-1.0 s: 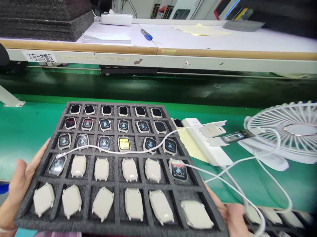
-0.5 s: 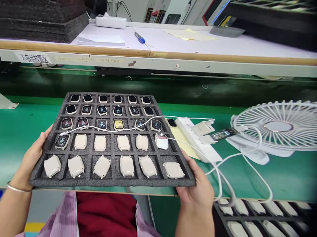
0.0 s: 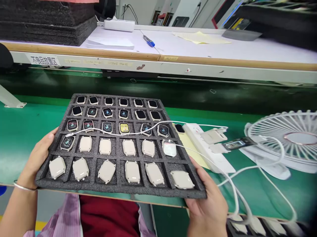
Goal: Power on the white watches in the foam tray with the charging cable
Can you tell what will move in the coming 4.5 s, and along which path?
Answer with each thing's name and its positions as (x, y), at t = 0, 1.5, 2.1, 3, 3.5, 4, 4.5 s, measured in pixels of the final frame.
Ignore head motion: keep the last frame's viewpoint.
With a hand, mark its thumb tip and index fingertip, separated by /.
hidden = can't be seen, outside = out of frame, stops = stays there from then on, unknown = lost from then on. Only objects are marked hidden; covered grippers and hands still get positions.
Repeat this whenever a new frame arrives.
white charging cable: (146, 131) (142, 132) (151, 140) (148, 153) (151, 126) (142, 110) hidden
white charging cable: (245, 169) (262, 175) (254, 178) (240, 175) (246, 174) (245, 178) (250, 175)
left hand: (57, 133)/(62, 127) (68, 138)/(68, 134) (80, 140)/(76, 140) (86, 147)/(86, 146) (91, 144)/(93, 135) (92, 138)/(92, 140) unknown
right hand: (196, 166)/(186, 158) (186, 149)/(174, 140) (181, 141)/(183, 150) (163, 145)/(158, 145) (159, 146)/(155, 147) (165, 149)/(158, 150) (160, 145)/(155, 147)

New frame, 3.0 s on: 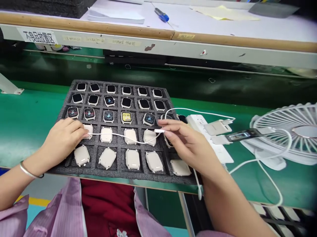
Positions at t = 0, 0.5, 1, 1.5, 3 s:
white charging cable: (149, 142) (153, 115) (145, 97) hidden (153, 95)
white charging cable: (243, 163) (249, 162) (247, 165) (252, 163) (250, 163)
white smartwatch: (106, 134) (106, 134) (106, 134) (106, 134) (106, 127)
left hand: (86, 134)/(86, 134) (91, 132)/(93, 123) (92, 126)/(92, 128) unknown
right hand: (165, 133)/(160, 133) (161, 134)/(156, 135) (166, 137)/(159, 138) (162, 133)/(156, 136) (139, 129)/(135, 133)

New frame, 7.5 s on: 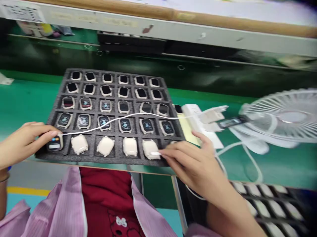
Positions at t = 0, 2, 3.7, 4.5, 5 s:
white charging cable: (136, 115) (137, 101) hidden (144, 97) (144, 97)
white charging cable: (230, 146) (227, 152) (229, 148) (226, 150) (227, 150)
left hand: (58, 136)/(61, 138) (85, 138)/(85, 143) unknown
right hand: (170, 152)/(161, 155) (143, 151)/(137, 153) (137, 140)/(133, 145) stops

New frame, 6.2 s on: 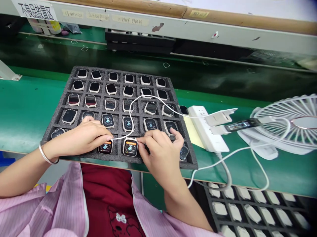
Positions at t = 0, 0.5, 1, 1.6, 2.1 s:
white charging cable: (149, 96) (146, 125) (276, 160) (281, 158) (281, 158)
white charging cable: (233, 153) (256, 164) (279, 175) (275, 174) (275, 174)
white smartwatch: (105, 147) (104, 140) stops
left hand: (114, 138)/(110, 145) (132, 187)/(145, 193) (132, 174)/(142, 169) (134, 168)/(138, 165) (133, 168)/(139, 163)

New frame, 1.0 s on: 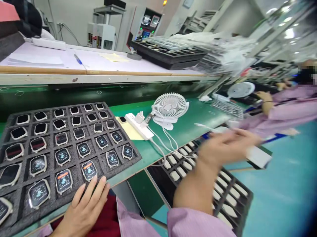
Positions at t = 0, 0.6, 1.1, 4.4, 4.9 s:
dark gray foam tray: (64, 148) (64, 148) (64, 148) (35, 174) (40, 172)
smartwatch with dark screen: (123, 119) (122, 119) (126, 126) hidden hidden
left hand: (105, 200)/(110, 188) (107, 192)/(108, 186) (106, 191)/(108, 183) unknown
right hand: (212, 124)/(191, 124) (121, 120)/(121, 116) (127, 123)/(125, 122) outside/(7, 126) (16, 119)/(35, 119)

